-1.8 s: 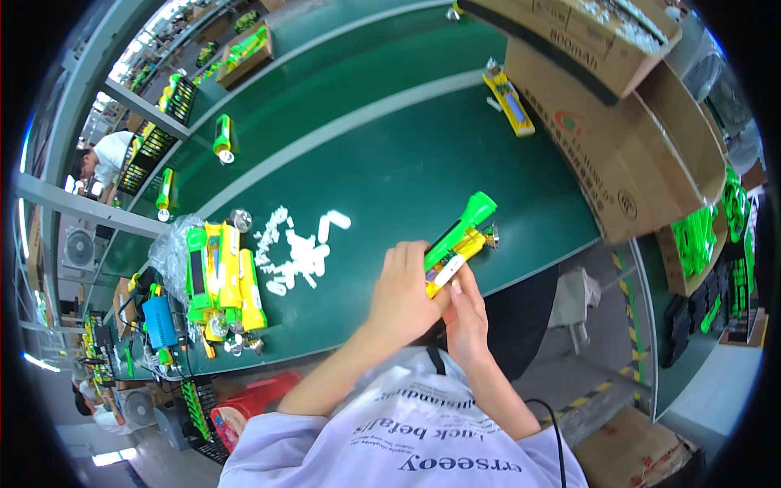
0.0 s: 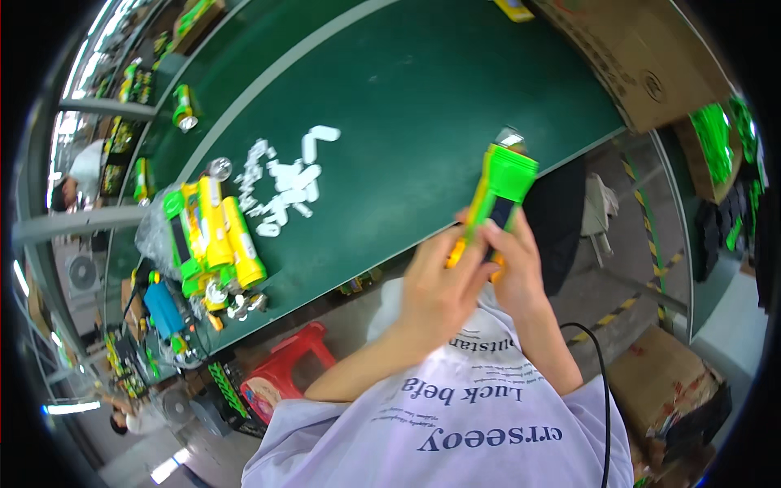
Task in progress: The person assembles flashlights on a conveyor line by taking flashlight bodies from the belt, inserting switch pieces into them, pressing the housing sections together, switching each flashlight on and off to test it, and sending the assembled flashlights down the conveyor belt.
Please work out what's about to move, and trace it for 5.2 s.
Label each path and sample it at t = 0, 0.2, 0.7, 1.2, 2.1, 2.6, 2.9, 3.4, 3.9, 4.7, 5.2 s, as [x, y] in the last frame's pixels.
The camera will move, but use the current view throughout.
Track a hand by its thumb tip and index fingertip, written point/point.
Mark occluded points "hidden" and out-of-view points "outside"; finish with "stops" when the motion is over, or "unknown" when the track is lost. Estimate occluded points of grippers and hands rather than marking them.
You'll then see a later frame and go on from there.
green and yellow flashlight: [494, 207] [498, 225] [526, 218] [525, 224] [513, 229] stops
white oval plastic cover: hidden hidden hidden hidden hidden [398, 219] [414, 221] [444, 226] [481, 232] [492, 219] [494, 218]
left hand: [482, 265]/[480, 233] [490, 273]/[475, 236] [282, 212]/[286, 202] [293, 204]/[299, 192] [379, 244]/[399, 223] [390, 226]/[391, 201] [397, 231]/[408, 205] [388, 208]/[403, 188] [475, 244]/[476, 215] [485, 242]/[488, 211] [488, 235]/[493, 219]
right hand: [483, 223]/[483, 192] [471, 246]/[483, 208] [496, 247]/[508, 194] [496, 251]/[509, 203] [483, 259]/[493, 208] [485, 259]/[498, 214] [484, 260]/[498, 217] [486, 264]/[498, 216] [479, 267]/[491, 214] stops

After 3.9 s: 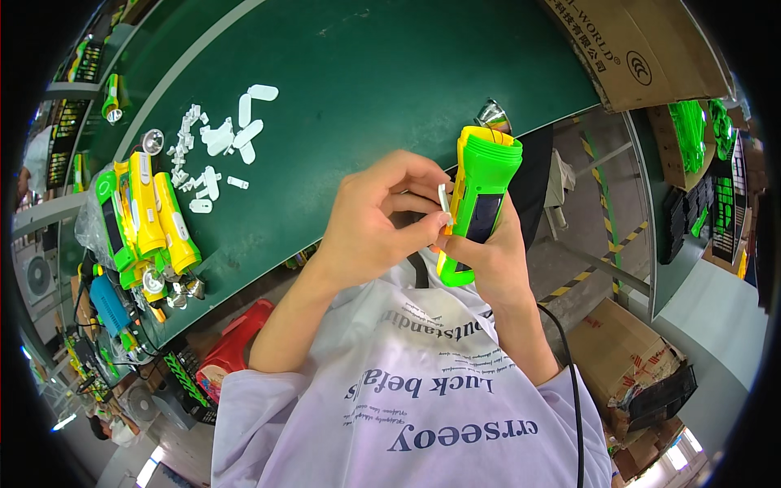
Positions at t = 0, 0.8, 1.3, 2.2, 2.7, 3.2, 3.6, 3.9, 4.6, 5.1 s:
green and yellow flashlight: [478, 206] [479, 205] [480, 202] [468, 211] [460, 216] [465, 225] [474, 238] [496, 231] [477, 231] [476, 240]
white oval plastic cover: [444, 201] [457, 187] [460, 186] [450, 195] [447, 198] [477, 225] hidden hidden hidden [497, 243]
left hand: [437, 215]/[440, 181] [448, 212]/[453, 178] [452, 205]/[459, 187] [465, 201]/[454, 190] [464, 195]/[442, 203] [463, 204]/[477, 193] [436, 197]/[426, 187] [213, 156]/[212, 152] [227, 168]/[223, 157] [456, 256]/[459, 239]
right hand: [440, 241]/[454, 182] [443, 236]/[460, 174] [442, 238]/[457, 178] [433, 245]/[444, 187] [430, 252]/[443, 212] [437, 294]/[424, 235] [463, 298]/[450, 250] [490, 290]/[474, 239] [462, 297]/[447, 242] [451, 315]/[433, 266]

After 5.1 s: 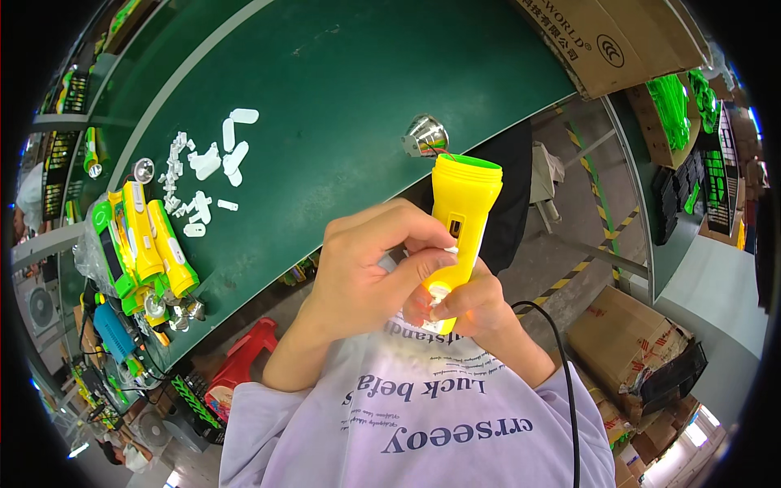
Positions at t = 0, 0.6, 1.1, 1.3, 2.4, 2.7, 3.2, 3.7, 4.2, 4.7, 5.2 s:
green and yellow flashlight: [459, 240] [451, 243] [442, 259] [444, 272] [420, 295] [425, 310] [417, 319] [395, 322] [408, 311] [404, 307] [414, 288]
white oval plastic cover: [480, 242] [478, 245] hidden hidden hidden hidden hidden [463, 315] [468, 305] [458, 296] [465, 267]
small white switch button: [450, 250] [447, 244] [452, 241] [469, 247] [458, 275] [455, 311] [448, 319] [438, 318] [442, 302] [432, 297] [445, 255]
left hand: [438, 258]/[439, 242] [441, 240]/[435, 198] [456, 244]/[464, 225] [473, 244]/[476, 242] [456, 276]/[461, 263] [458, 311]/[466, 275] [446, 311]/[456, 267] [447, 242]/[454, 235] [439, 262]/[452, 239] [424, 248]/[441, 239] [443, 249]/[450, 242]
right hand: [440, 317]/[419, 270] [434, 322]/[411, 269] [446, 327]/[426, 296] [456, 329]/[438, 303] [451, 339]/[435, 316] [439, 358]/[428, 325] [433, 358]/[421, 326] [433, 367]/[419, 344] [434, 356]/[425, 331] [427, 355]/[419, 326] [446, 326]/[417, 302]

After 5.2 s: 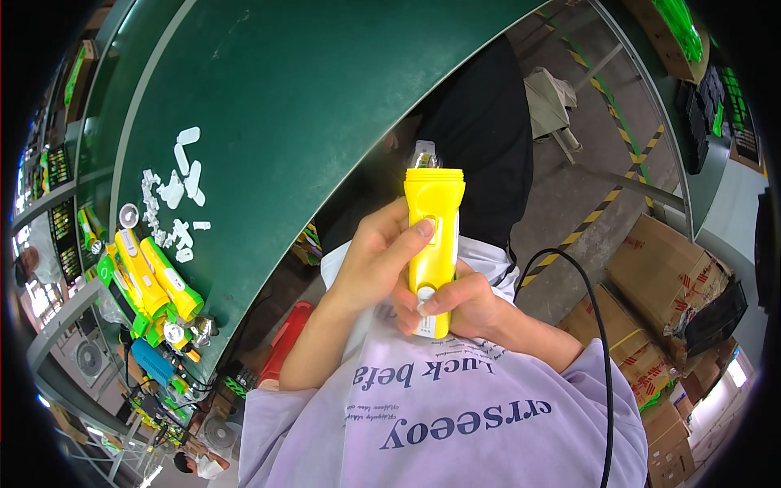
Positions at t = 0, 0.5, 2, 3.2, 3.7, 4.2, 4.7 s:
green and yellow flashlight: [432, 250] [387, 163] [95, 143] stops
green and yellow flashlight: hidden hidden hidden [407, 200] [415, 163] [412, 167] [427, 164]
white oval plastic cover: [456, 238] [364, 202] hidden hidden hidden hidden hidden
left hand: [424, 223]/[438, 208] [313, 272]/[299, 250] unknown
right hand: [439, 314]/[406, 288] [403, 204]/[374, 162] [409, 98]/[397, 87] [436, 159]/[380, 213] [442, 160]/[406, 132] [432, 171]/[399, 133] [451, 161]/[406, 140]

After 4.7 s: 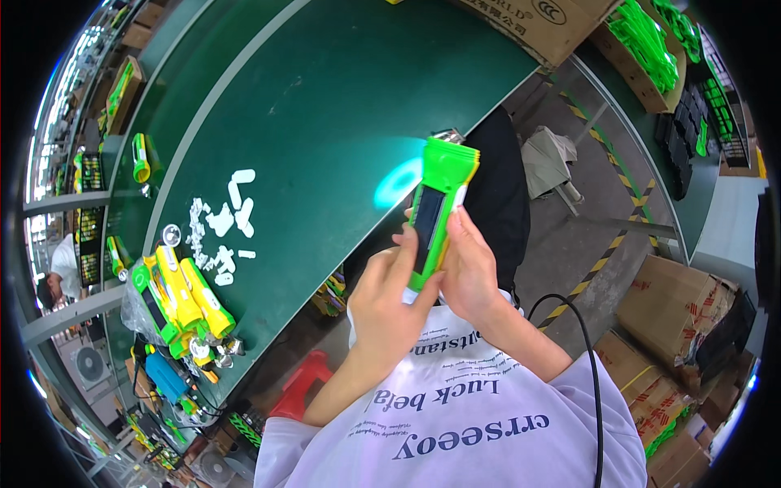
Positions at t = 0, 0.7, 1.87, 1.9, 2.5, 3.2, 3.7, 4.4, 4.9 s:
green and yellow flashlight: [439, 213] [471, 221] [481, 242] [482, 240] [478, 244] [474, 253] [470, 256] stops
white oval plastic cover: hidden hidden [275, 226] [275, 226] [323, 212] [348, 205] [439, 254] [452, 240] [453, 246]
left hand: [433, 277]/[409, 230] [397, 265]/[381, 249] [263, 246]/[271, 237] [269, 245]/[278, 236] [321, 222]/[310, 210] [343, 220]/[346, 197] [438, 268]/[436, 239] [444, 263]/[447, 253] [446, 260]/[453, 247]
right hand: [457, 210]/[424, 196] [442, 246]/[458, 205] [457, 266]/[468, 231] [456, 267]/[467, 232] [451, 274]/[458, 237] [453, 287]/[452, 249] [449, 293]/[447, 257] [447, 289]/[445, 254] [452, 296]/[451, 261]

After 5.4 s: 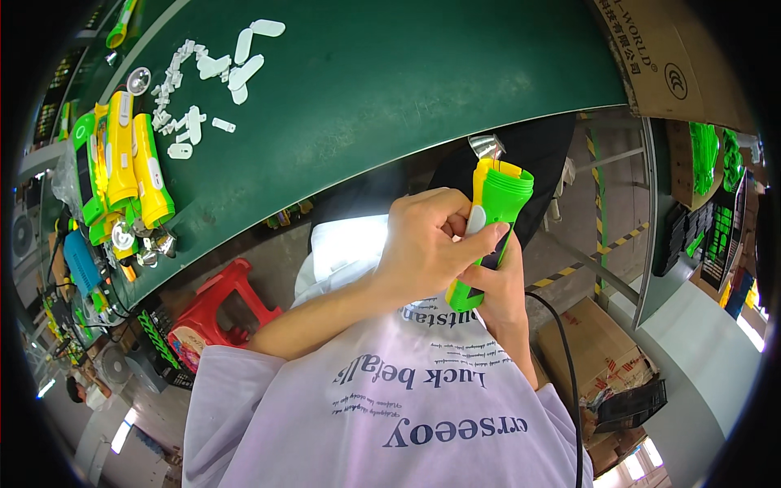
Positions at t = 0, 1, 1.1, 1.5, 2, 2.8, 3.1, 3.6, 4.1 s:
green and yellow flashlight: [489, 234] [487, 239] [487, 237] [474, 233] [475, 242] [472, 224] [474, 226] [471, 220] [499, 222]
white oval plastic cover: [476, 221] [466, 232] [465, 233] [461, 237] [479, 242] [460, 201] [461, 203] [459, 217] [499, 231]
left hand: [497, 231]/[470, 231] [510, 213]/[488, 199] [510, 214]/[487, 200] [504, 189]/[469, 209] [497, 213]/[477, 197] [485, 217]/[483, 211] [476, 223]/[471, 224] [472, 238]/[458, 229] [495, 245]/[473, 234]
right hand: [455, 267]/[465, 220] [443, 272]/[454, 237] [444, 271]/[457, 233] [439, 267]/[455, 227] [443, 271]/[454, 227] [459, 284]/[443, 251] [448, 283]/[445, 246] [449, 267]/[475, 222] [466, 243]/[505, 211]

